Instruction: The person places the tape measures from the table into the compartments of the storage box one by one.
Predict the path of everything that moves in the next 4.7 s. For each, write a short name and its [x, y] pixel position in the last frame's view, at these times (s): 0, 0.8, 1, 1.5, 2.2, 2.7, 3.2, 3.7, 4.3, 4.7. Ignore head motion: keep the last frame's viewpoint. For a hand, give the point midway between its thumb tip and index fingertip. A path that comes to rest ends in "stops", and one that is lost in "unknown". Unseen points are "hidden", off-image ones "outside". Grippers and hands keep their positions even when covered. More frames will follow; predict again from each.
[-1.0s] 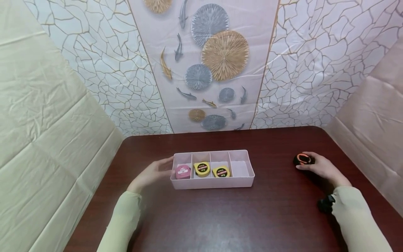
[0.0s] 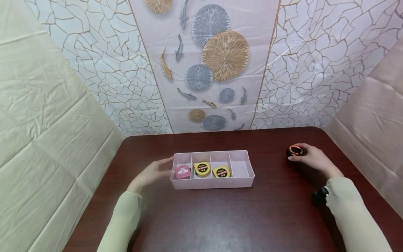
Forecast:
black and orange tape measure: [295, 152] [288, 135] [285, 132] [277, 128] [266, 124] [257, 123] [251, 125] [247, 128] [245, 132] [243, 136]
right hand: [294, 151] [286, 134] [283, 131] [275, 127] [264, 124] [257, 124] [251, 124] [247, 128] [245, 133] [243, 137]

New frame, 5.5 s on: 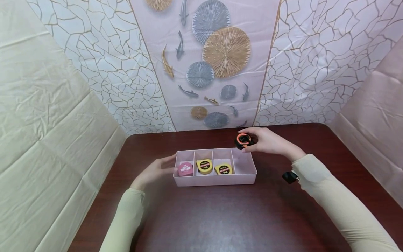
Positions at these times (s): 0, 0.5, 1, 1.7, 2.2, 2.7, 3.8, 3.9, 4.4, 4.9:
black and orange tape measure: [244, 141] [242, 147] [242, 152] [241, 155] stops
right hand: [243, 141] [243, 146] [242, 152] [241, 155] stops

